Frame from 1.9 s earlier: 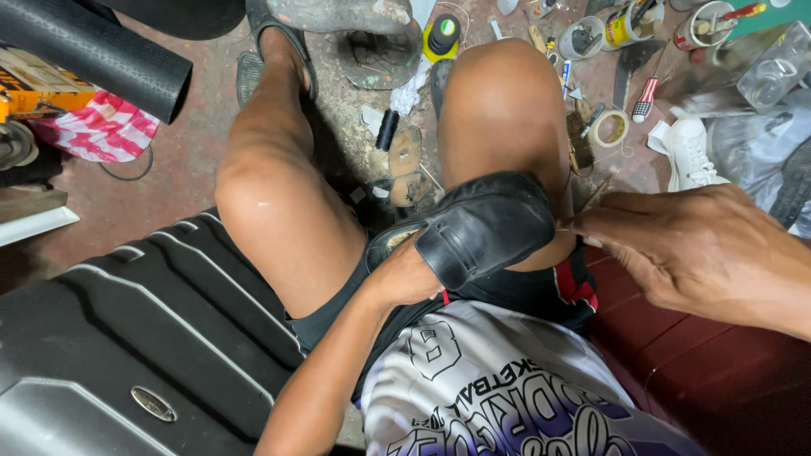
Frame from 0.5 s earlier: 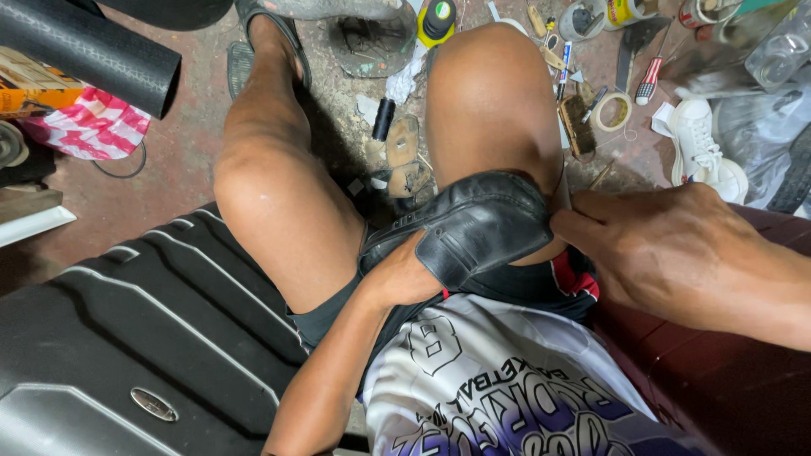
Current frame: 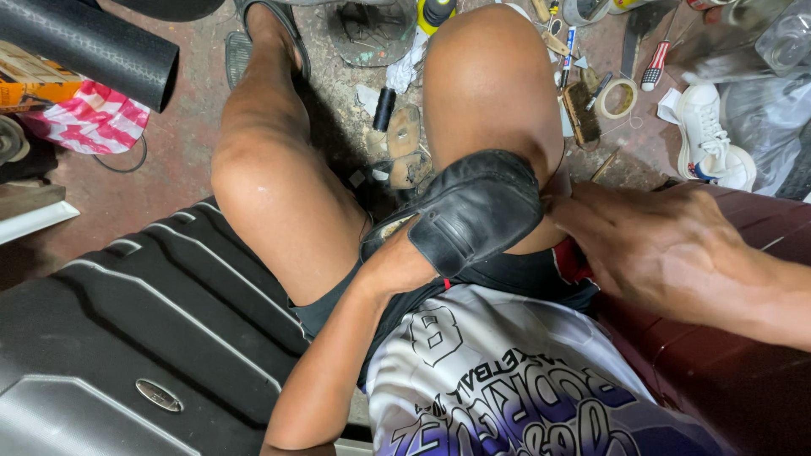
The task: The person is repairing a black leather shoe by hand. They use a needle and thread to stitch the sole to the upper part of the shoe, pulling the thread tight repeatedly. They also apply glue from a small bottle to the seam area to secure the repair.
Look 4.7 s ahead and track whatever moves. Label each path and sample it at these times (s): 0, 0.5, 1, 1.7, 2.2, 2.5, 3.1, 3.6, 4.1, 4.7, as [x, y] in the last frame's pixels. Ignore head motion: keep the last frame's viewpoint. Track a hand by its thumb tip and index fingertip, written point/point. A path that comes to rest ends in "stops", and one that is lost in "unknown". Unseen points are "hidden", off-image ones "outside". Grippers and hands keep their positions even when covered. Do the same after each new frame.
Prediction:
black leather loafer: [466, 215] [452, 223] [440, 227] [448, 218] [444, 221] [444, 227] [452, 225] [444, 225] [468, 237] [461, 218]
stitching awl: hidden [543, 212] [584, 191] [627, 203] [590, 200] [692, 192] [629, 227] [588, 250] [662, 195] [591, 160]
black thread: hidden hidden [556, 171] [561, 195] [544, 239] [590, 250] [569, 264] [561, 258] hidden hidden
left hand: [467, 248]/[477, 212] [450, 253]/[459, 222] [431, 251]/[440, 240] [587, 238]/[584, 219] [547, 269]/[557, 197] [595, 277]/[599, 196] [612, 298]/[584, 182] [606, 287]/[558, 170] [371, 262]/[350, 218] [346, 256]/[359, 250]
right hand: [594, 239]/[564, 217] [583, 218]/[585, 207] [573, 214]/[639, 181] [607, 250]/[641, 203] [551, 233]/[545, 230] [610, 243]/[597, 222] [669, 205]/[656, 191] [629, 222]/[602, 193] [629, 246]/[604, 151] [538, 212]/[526, 135]

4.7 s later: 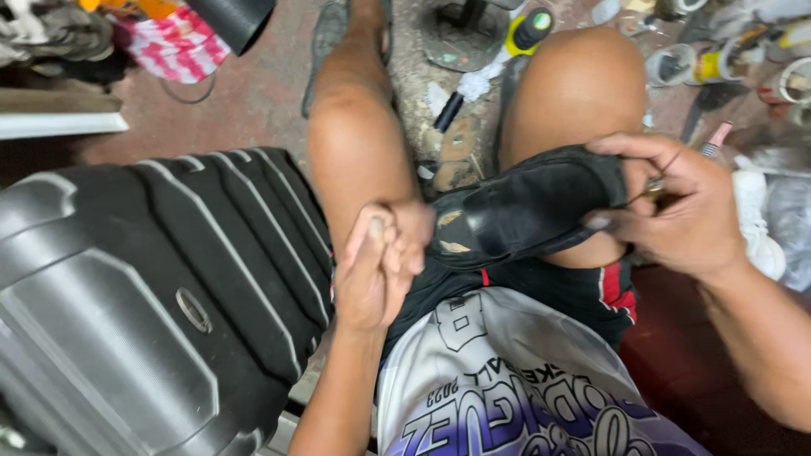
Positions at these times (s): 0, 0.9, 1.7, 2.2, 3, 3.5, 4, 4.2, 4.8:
black leather loafer: [526, 206] [525, 211] [532, 218] [536, 222] [537, 211] [515, 220] [534, 220] [514, 226] [522, 231]
stitching awl: [654, 185] [641, 200] [624, 222] [654, 204] [637, 226] [607, 221] [728, 196] [606, 262] [663, 214]
black thread: hidden [375, 240] [398, 274] [365, 300] [481, 247] [554, 214] [599, 219] [571, 143] [602, 152]
left hand: [398, 225]/[409, 223] [297, 279]/[293, 275] [376, 255]/[359, 294] [313, 289]/[303, 287] [457, 249]/[434, 269] [440, 239]/[422, 271] [466, 259]/[461, 243] [474, 263]/[453, 273] [390, 269]/[391, 265]
right hand: [588, 226]/[596, 150] [576, 227]/[599, 156] [567, 252]/[576, 180] [604, 233]/[619, 164] [582, 271]/[611, 156] [575, 265]/[579, 175] [682, 210]/[674, 229] [553, 258]/[575, 260] [602, 192]/[605, 219]

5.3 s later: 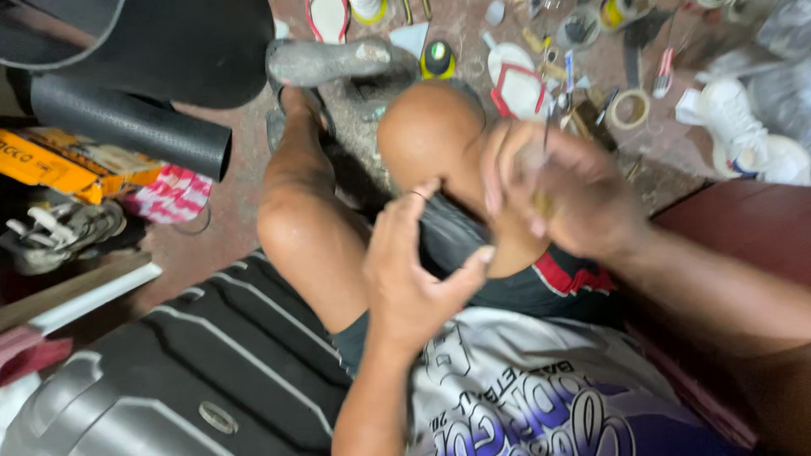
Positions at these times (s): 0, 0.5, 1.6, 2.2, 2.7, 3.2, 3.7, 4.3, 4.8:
black leather loafer: [450, 238] [414, 277] [437, 260] [464, 241] [456, 240] [490, 246] [495, 242] [518, 228] [504, 246]
stitching awl: [545, 171] [466, 265] [481, 256] [499, 234] [558, 222] [622, 210] [648, 189] hidden hidden
black thread: [471, 146] [474, 185] [450, 169] [468, 164] [462, 156] [336, 276] [468, 167] [475, 157] [469, 164]
left hand: [487, 249]/[429, 182] [421, 320]/[396, 216] [461, 277]/[427, 207] [478, 248]/[450, 195] [472, 256]/[439, 195] [295, 303]/[290, 310] [428, 282]/[410, 240] [392, 284]/[380, 271] [422, 278]/[413, 272]
right hand: [540, 148]/[517, 181] [500, 270]/[469, 254] [551, 284]/[496, 263] [542, 269]/[514, 243] [534, 249]/[527, 238] [594, 225]/[582, 222] [611, 200]/[601, 202] [629, 194]/[621, 193] [629, 205]/[618, 203]

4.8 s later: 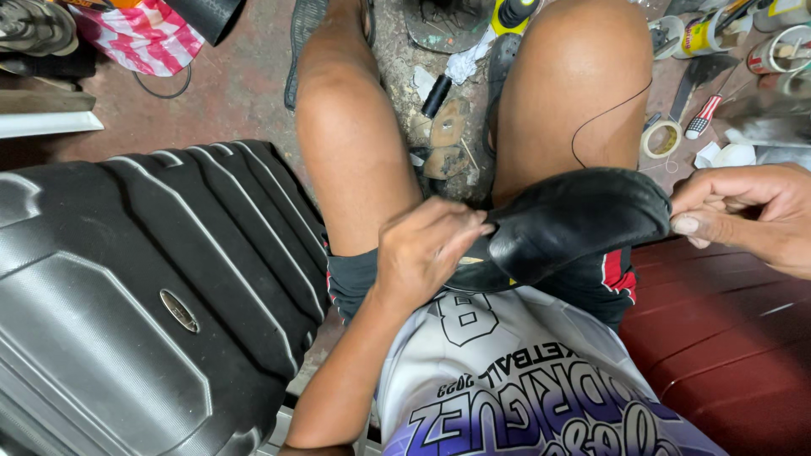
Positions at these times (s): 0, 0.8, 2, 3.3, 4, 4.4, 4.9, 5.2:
black leather loafer: [564, 225] [539, 229] [520, 227] [514, 222] [510, 213] [502, 227] [491, 222] [502, 219]
stitching awl: hidden [716, 214] [616, 227] hidden hidden [606, 228] [654, 211] [674, 204]
black thread: [598, 117] [572, 124] [581, 126] [579, 125] [577, 119] [571, 122] [570, 113] [603, 99]
left hand: [483, 229]/[476, 219] [460, 248]/[474, 241] [492, 255]/[516, 217] [488, 255]/[511, 222] [487, 251]/[500, 220] [476, 258]/[493, 225] [472, 248]/[480, 244] [438, 234]/[456, 211]
right hand: [686, 227]/[672, 222] [671, 230]/[648, 223] [635, 244]/[636, 218] [630, 233]/[631, 222] [635, 234]/[642, 209] [647, 252]/[648, 228] [632, 227]/[709, 214] [702, 217]/[758, 195]

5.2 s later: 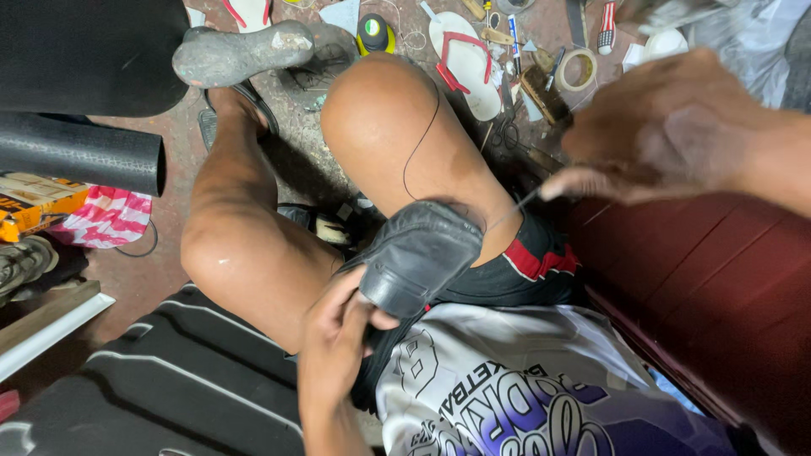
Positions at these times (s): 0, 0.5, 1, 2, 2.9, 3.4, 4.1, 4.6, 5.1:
black leather loafer: [418, 257] [400, 273] [379, 256] [368, 286] [442, 260] [421, 246] [395, 259] [402, 247] [414, 250]
stitching awl: [530, 198] [553, 239] [546, 206] hidden [587, 212] [509, 145] [516, 142] [485, 149] [496, 152]
black thread: [421, 139] [415, 149] [488, 242] [545, 275] hidden hidden hidden hidden hidden
left hand: [365, 301]/[375, 271] [508, 257]/[508, 242] [469, 277]/[451, 220] [551, 293]/[472, 188] [374, 296]/[353, 241] [302, 271]/[308, 265] [368, 290]/[336, 325] [328, 374]/[340, 401] [384, 345]/[375, 320]
right hand: [555, 202]/[597, 157] [548, 280]/[565, 224] [523, 245]/[529, 241] [670, 139]/[650, 109] [556, 269]/[518, 172] [489, 183]/[460, 127] [504, 187]/[478, 127] [460, 190]/[440, 129] [474, 195]/[446, 137]

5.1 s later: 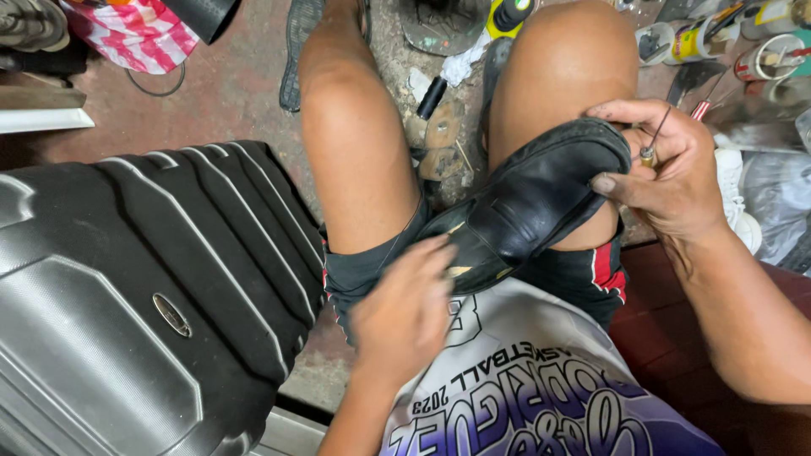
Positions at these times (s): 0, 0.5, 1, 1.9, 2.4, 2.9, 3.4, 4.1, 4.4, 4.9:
black leather loafer: [526, 205] [524, 205] [530, 196] [522, 205] [537, 214] [554, 218] [563, 176] [558, 147] [539, 124] [515, 103]
stitching awl: [649, 153] [624, 172] [591, 209] [527, 204] [651, 170] [667, 98] hidden hidden hidden hidden
black thread: hidden hidden [534, 186] [546, 124] [578, 103] [586, 168] stops
left hand: [437, 283]/[442, 255] [449, 251]/[426, 286] [423, 243]/[406, 278] [466, 263]/[446, 276] [367, 242]/[363, 241] [554, 191]/[565, 134] [569, 159]/[551, 128] [557, 106]/[535, 115] [524, 78]/[508, 83] [497, 59]/[498, 68]
right hand: [598, 184]/[603, 118] [568, 201]/[578, 133] [582, 248]/[570, 153] [524, 210]/[536, 194] [651, 119]/[633, 151] [658, 105]/[664, 110] [554, 129]/[547, 134] [548, 132]/[559, 123] [560, 62]/[573, 50] [578, 32]/[578, 21]

